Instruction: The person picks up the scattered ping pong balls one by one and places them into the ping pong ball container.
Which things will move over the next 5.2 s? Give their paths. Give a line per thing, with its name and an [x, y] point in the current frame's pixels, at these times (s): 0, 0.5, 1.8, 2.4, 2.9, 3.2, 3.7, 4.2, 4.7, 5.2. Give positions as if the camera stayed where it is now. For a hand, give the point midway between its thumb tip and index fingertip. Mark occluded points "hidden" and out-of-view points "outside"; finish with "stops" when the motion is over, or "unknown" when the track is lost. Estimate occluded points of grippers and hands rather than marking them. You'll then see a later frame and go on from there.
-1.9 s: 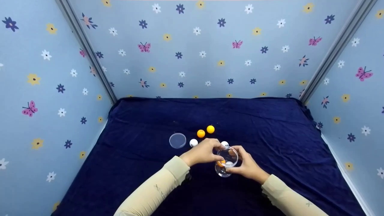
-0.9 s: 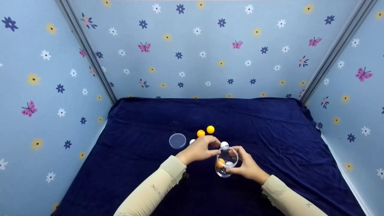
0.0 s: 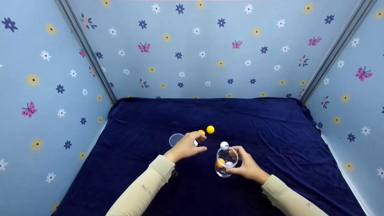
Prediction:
left hand: [202, 141] [196, 141] [192, 139] [193, 141] [192, 142] [190, 141] [190, 140] [192, 138] [193, 136] [195, 136]

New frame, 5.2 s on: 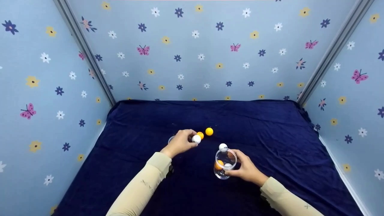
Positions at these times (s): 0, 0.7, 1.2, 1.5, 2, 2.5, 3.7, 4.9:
white ping pong ball: [196, 139] [201, 139] [205, 139] [208, 140] [212, 143] [217, 145] [223, 152] [224, 169]
left hand: [194, 138] [198, 138] [202, 138] [204, 139] [209, 142] [214, 144] [219, 151] [219, 153]

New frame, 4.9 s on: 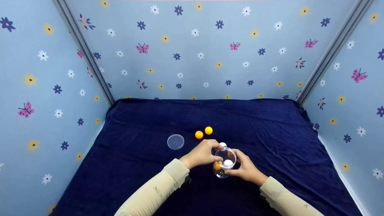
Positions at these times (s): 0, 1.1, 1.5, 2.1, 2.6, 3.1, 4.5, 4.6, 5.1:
left hand: [218, 152] [212, 145] [208, 142] [203, 139] [200, 135] [198, 132] stops

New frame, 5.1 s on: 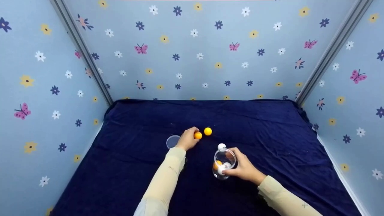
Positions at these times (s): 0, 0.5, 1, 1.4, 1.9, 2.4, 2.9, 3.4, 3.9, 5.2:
orange ping pong ball: [198, 136] [198, 136] [201, 135] [200, 135] [202, 135] [202, 134] [203, 136] [208, 138] [213, 141] [221, 153]
left hand: [195, 133] [195, 133] [198, 133] [198, 132] [199, 132] [200, 132] [200, 134] [204, 136] [209, 139] [218, 151]

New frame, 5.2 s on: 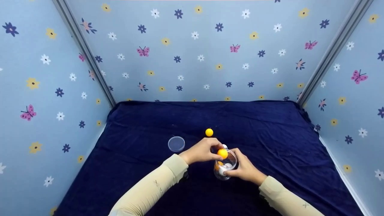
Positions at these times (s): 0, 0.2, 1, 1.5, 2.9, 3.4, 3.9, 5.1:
left hand: [219, 152] [219, 152] [218, 150] [214, 140] [208, 129] [208, 128] [207, 129] [206, 132]

